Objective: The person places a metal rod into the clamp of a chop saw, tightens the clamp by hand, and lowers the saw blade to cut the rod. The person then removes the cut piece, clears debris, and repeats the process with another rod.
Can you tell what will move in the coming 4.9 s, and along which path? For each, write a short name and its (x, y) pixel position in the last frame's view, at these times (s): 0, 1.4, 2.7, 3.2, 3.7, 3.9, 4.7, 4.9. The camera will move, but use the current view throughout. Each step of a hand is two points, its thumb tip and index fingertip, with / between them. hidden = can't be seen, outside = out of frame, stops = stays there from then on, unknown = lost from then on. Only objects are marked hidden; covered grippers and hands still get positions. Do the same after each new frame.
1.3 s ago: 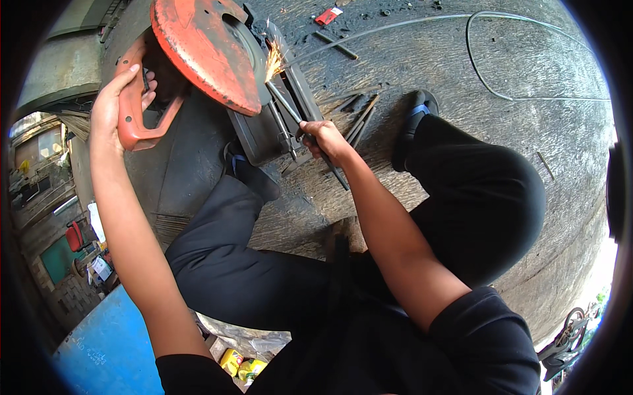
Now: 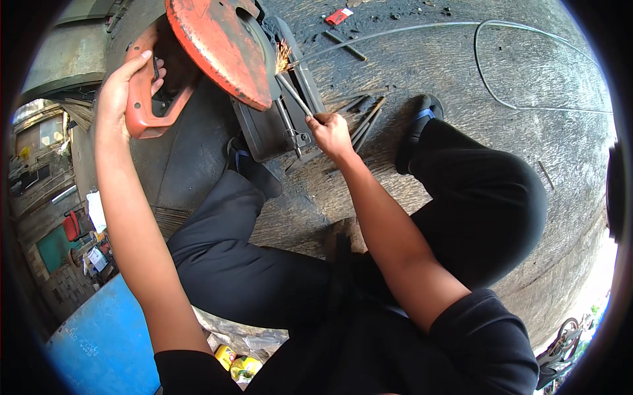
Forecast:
right hand: (309, 118)/(313, 123) (305, 119)/(300, 130) (310, 116)/(313, 123) (308, 114)/(306, 127) (317, 104)/(310, 119) (314, 107)/(306, 122) (305, 114)/(300, 129) (305, 114)/(300, 129)

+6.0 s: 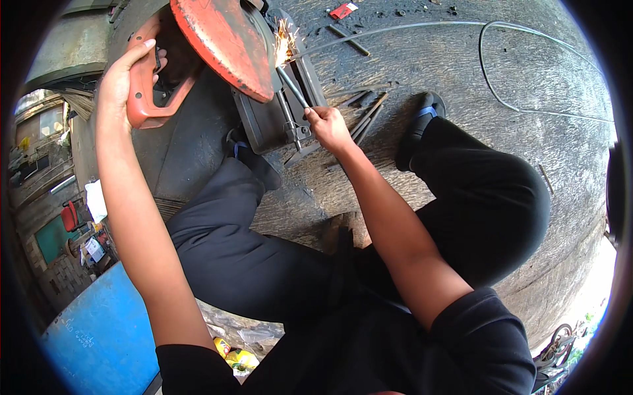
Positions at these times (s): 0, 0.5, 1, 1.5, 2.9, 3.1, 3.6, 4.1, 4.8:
metal rod: (316, 120) (317, 121) (318, 121) (333, 102) (321, 122) stops
right hand: (307, 110)/(311, 124) (307, 110)/(312, 121) (308, 111)/(312, 120) (332, 88)/(327, 95) (314, 109)/(308, 121) (314, 109)/(308, 121) (306, 114)/(304, 118) (315, 107)/(310, 117) (312, 110)/(310, 122)

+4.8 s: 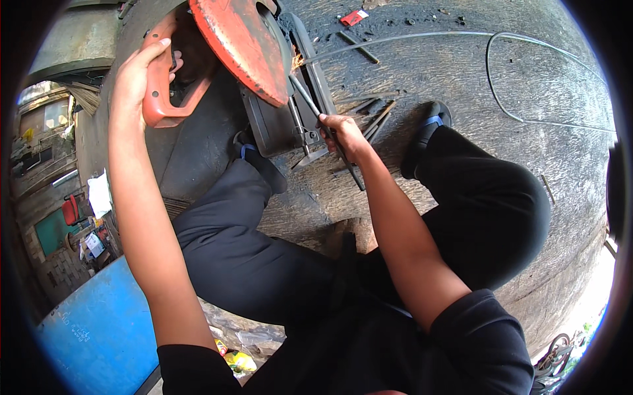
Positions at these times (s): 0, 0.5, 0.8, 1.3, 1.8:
metal rod: (329, 129) (331, 130) (328, 129) (328, 127) (361, 28)
right hand: (323, 116)/(320, 128) (319, 118)/(320, 127) (317, 121)/(324, 122) (317, 122)/(325, 120) (356, 29)/(365, 28)

